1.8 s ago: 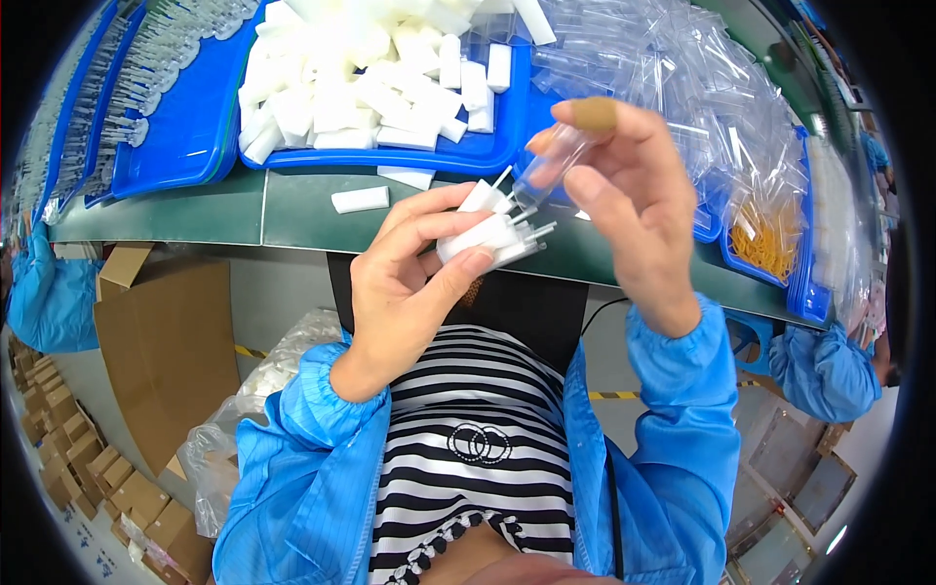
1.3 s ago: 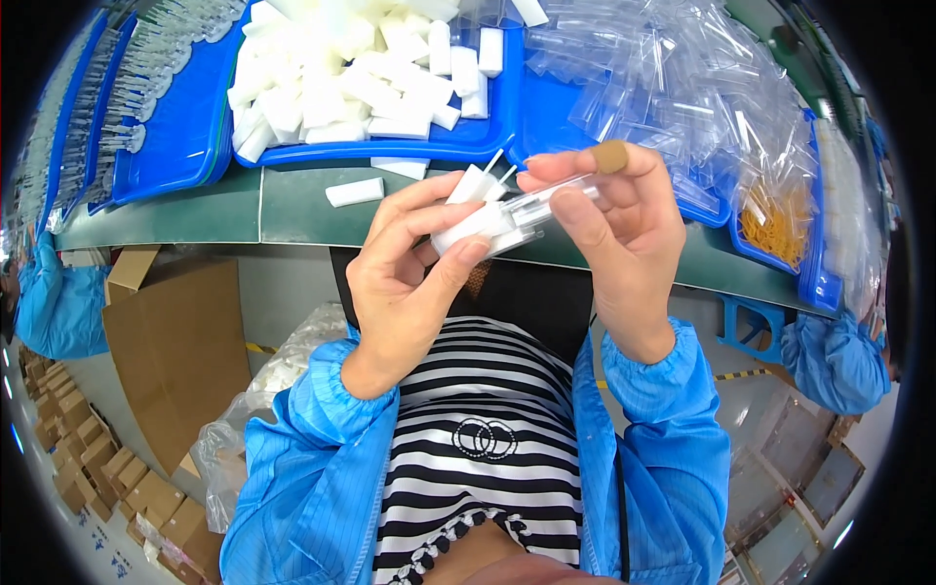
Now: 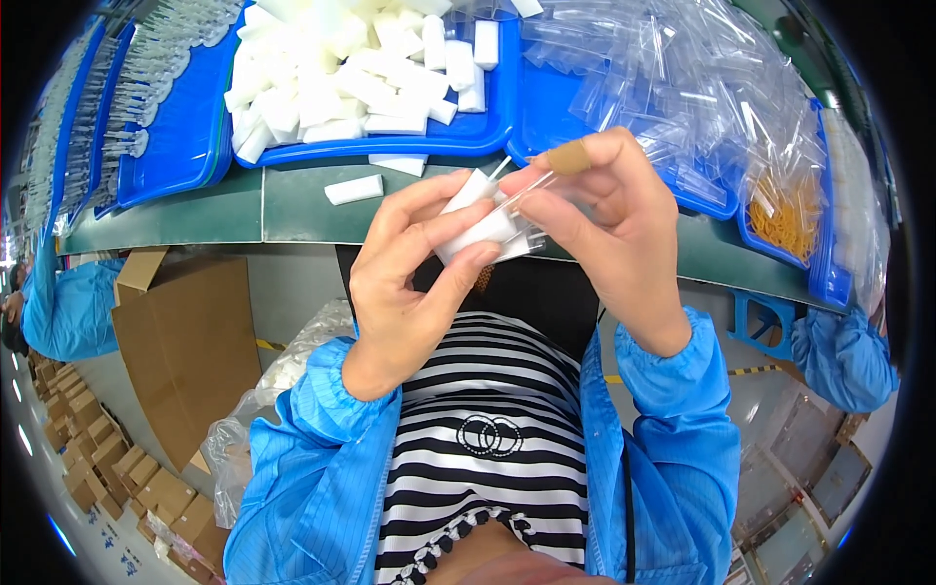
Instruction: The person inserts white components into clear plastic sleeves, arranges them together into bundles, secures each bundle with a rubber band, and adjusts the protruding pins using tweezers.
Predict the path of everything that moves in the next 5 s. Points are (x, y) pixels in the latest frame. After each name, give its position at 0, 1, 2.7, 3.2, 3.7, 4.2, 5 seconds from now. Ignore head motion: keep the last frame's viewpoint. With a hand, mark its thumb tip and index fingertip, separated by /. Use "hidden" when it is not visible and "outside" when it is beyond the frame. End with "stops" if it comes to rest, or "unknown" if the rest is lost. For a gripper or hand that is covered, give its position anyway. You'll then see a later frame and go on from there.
clear plastic sleeve: (546, 193) (539, 219) hidden hidden hidden hidden hidden
clear plastic sleeve: hidden hidden hidden hidden (554, 136) (552, 184) (543, 198)
left hand: (488, 250)/(483, 203) (460, 272)/(438, 208) (442, 225)/(453, 190) (414, 201)/(456, 180) (465, 231)/(462, 194) (472, 232)/(467, 195) (485, 240)/(478, 209)
right hand: (529, 200)/(553, 164) (543, 204)/(537, 188) (581, 113)/(567, 99) (578, 106)/(571, 91) (587, 108)/(596, 85) (545, 152)/(577, 143) (525, 183)/(559, 170)

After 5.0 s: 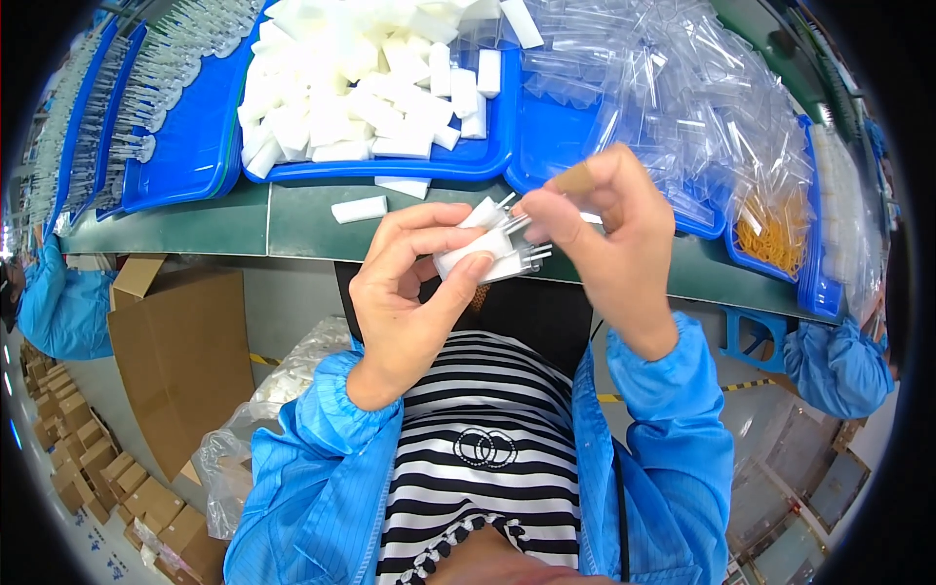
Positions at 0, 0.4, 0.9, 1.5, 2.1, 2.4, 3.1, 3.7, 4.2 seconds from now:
bundle of white components with pins: (484, 246) (473, 236) (487, 245) (486, 273) (505, 247) (503, 241) (500, 242) (492, 247) (512, 250)
clear plastic sleeve: (538, 221) (530, 233) (515, 256) hidden hidden hidden hidden hidden hidden
clear plastic sleeve: hidden hidden hidden hidden (595, 142) (595, 214) (562, 230) (558, 238) (554, 252)
left hand: (484, 260)/(477, 231) (477, 264)/(465, 224) (455, 281)/(441, 242) (475, 307)/(488, 263) (492, 268)/(497, 229) (498, 266)/(500, 229) (492, 264)/(490, 233) (491, 271)/(489, 231) (490, 296)/(486, 242)
right hand: (522, 207)/(553, 195) (518, 228)/(531, 207) (523, 244)/(557, 215) (499, 335)/(528, 298) (647, 173)/(646, 151) (634, 203)/(625, 180) (541, 242)/(565, 203) (541, 247)/(557, 211) (559, 244)/(580, 204)

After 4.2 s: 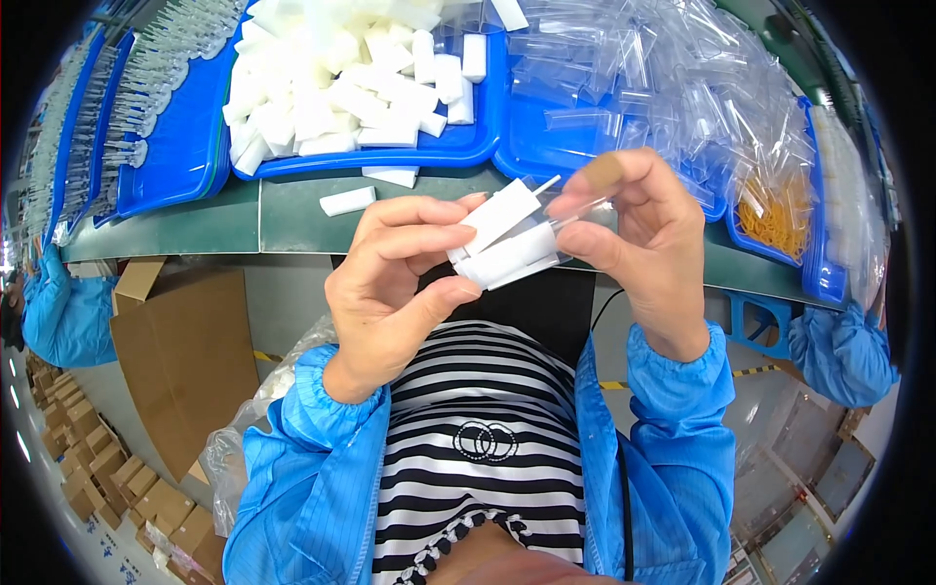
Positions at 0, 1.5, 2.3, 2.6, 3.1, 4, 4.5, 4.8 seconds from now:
bundle of white components with pins: (503, 237) (480, 219) (477, 233) (479, 238) (480, 227) (505, 231) (485, 211) (499, 229)
clear plastic sleeve: hidden (559, 170) (534, 226) (536, 223) (535, 226) (538, 226) hidden hidden
left hand: (482, 285)/(475, 229) (476, 256)/(471, 210) (474, 245)/(475, 219) (483, 258)/(479, 229) (482, 252)/(478, 214) (476, 279)/(466, 235) (470, 255)/(463, 172) (504, 285)/(488, 184)
right hand: (552, 230)/(573, 188) (560, 162)/(594, 119) (507, 225)/(570, 202) (510, 219)/(571, 194) (509, 225)/(574, 196) (549, 215)/(578, 170) (534, 222)/(549, 149) (535, 240)/(547, 174)

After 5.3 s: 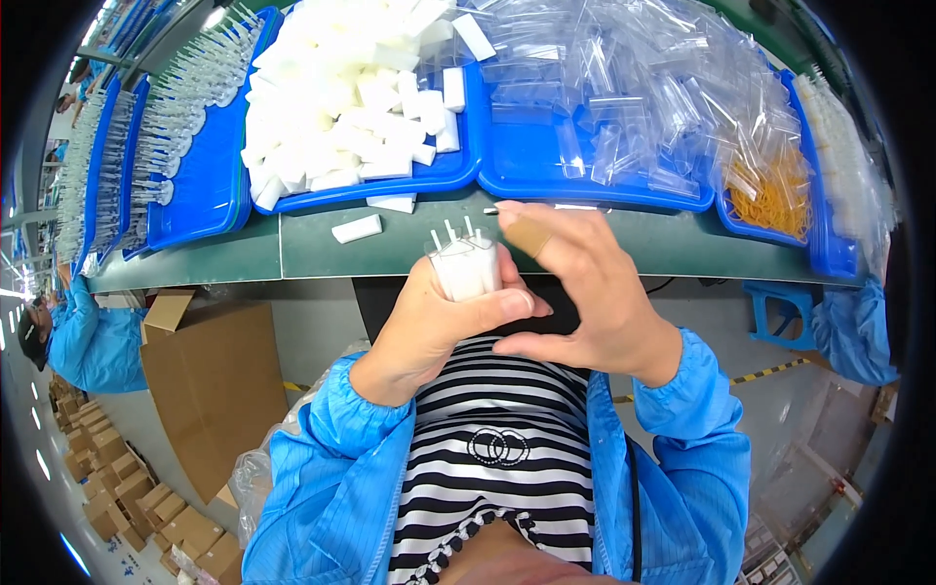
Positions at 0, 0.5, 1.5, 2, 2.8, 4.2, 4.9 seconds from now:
bundle of white components with pins: (467, 273) (527, 336) (503, 294) (497, 258) (470, 289) (534, 305) (493, 274)
yellow rubber band: hidden hidden (808, 205) (568, 256) (529, 296) (530, 301) (493, 273)
left hand: (524, 296)/(521, 269) (519, 355)/(545, 313) (569, 326)/(540, 291) (573, 282)/(539, 248) (525, 335)/(499, 292) (534, 305)/(499, 177) (423, 207)/(541, 225)
right hand: (511, 333)/(513, 227) (532, 374)/(528, 276) (816, 213)/(820, 210) (609, 255)/(625, 245) (550, 337)/(562, 268) (518, 333)/(516, 270) (520, 330)/(531, 227)

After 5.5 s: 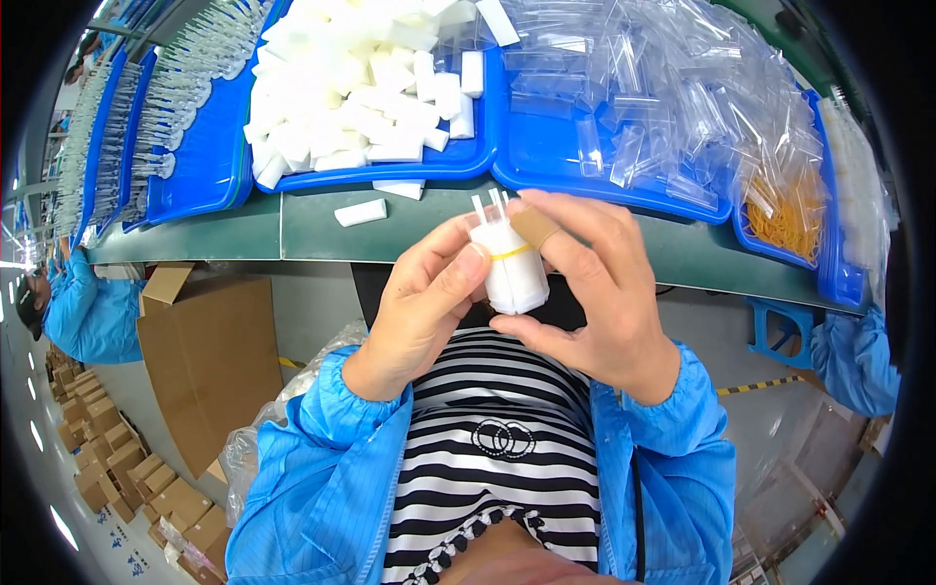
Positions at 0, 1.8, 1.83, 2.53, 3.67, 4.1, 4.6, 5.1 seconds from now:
bundle of white components with pins: (509, 263) (483, 277) (478, 275) (479, 281) (477, 286) (492, 282) (475, 274) (462, 279)
yellow rubber band: (507, 254) (463, 279) (457, 279) (470, 293) (476, 285) (498, 281) (477, 272) (470, 281)
metal tweezers: (564, 208) (564, 208) (564, 208) (575, 252) (571, 244) (566, 249) stops
left hand: (475, 241)/(511, 210) (491, 264)/(516, 219) (496, 272)/(512, 219) (516, 305)/(514, 246) (492, 284)/(514, 246) (471, 249)/(517, 228) (445, 236)/(510, 211) (437, 255)/(509, 224)
right hand: (520, 311)/(530, 216) (528, 304)/(529, 241) (539, 291)/(539, 235) (568, 265)/(566, 230) (589, 257)/(586, 243) (578, 260)/(578, 243) (574, 259)/(576, 240) (570, 263)/(574, 242)

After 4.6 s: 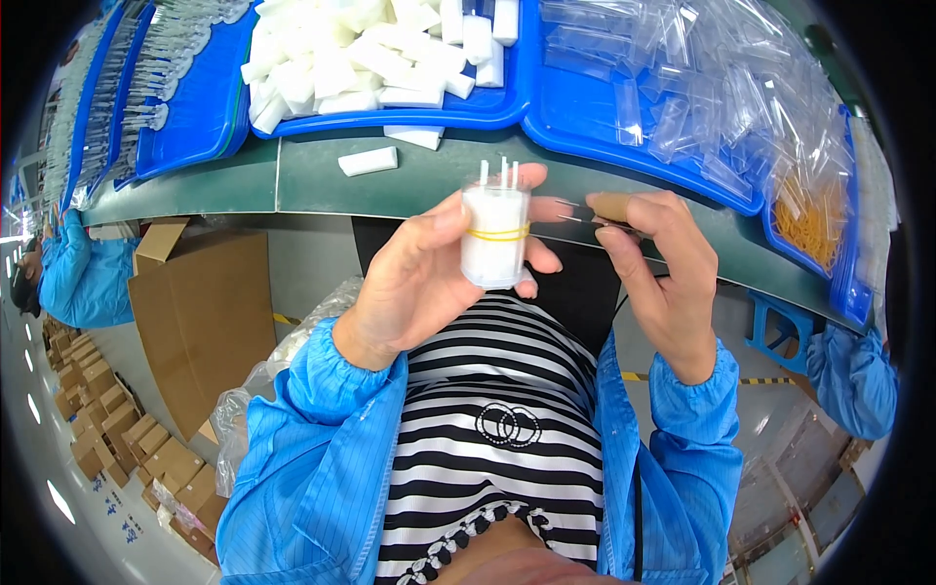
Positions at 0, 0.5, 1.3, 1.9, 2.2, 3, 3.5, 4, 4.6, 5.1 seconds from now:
bundle of white components with pins: (494, 235) (480, 240) (508, 238) (522, 253) (520, 253) (520, 254) (509, 249) (491, 246) (471, 219) (502, 225)
yellow rubber band: (497, 234) (489, 243) (509, 244) (524, 269) (523, 270) (522, 267) (502, 264) (494, 246) (473, 213) (503, 221)
metal tweezers: (600, 218) (598, 222) (596, 223) (592, 236) (594, 236) (577, 237) (598, 220) (589, 221) (598, 196) (587, 187)
left hand: (467, 189)/(535, 170) (456, 210)/(534, 184) (468, 191)/(538, 184) (513, 227)/(550, 197) (511, 229)/(548, 195) (510, 225)/(545, 202) (477, 188)/(540, 192) (455, 180)/(549, 211) (430, 165)/(530, 167) (439, 169)/(536, 167)
right hand: (602, 230)/(609, 210) (598, 233)/(607, 211) (601, 235)/(606, 213) (616, 243)/(618, 227) (623, 241)/(616, 224) (610, 243)/(595, 225) (628, 228)/(630, 217) (619, 230)/(625, 219) (618, 215)/(618, 194) (539, 276)/(556, 180)

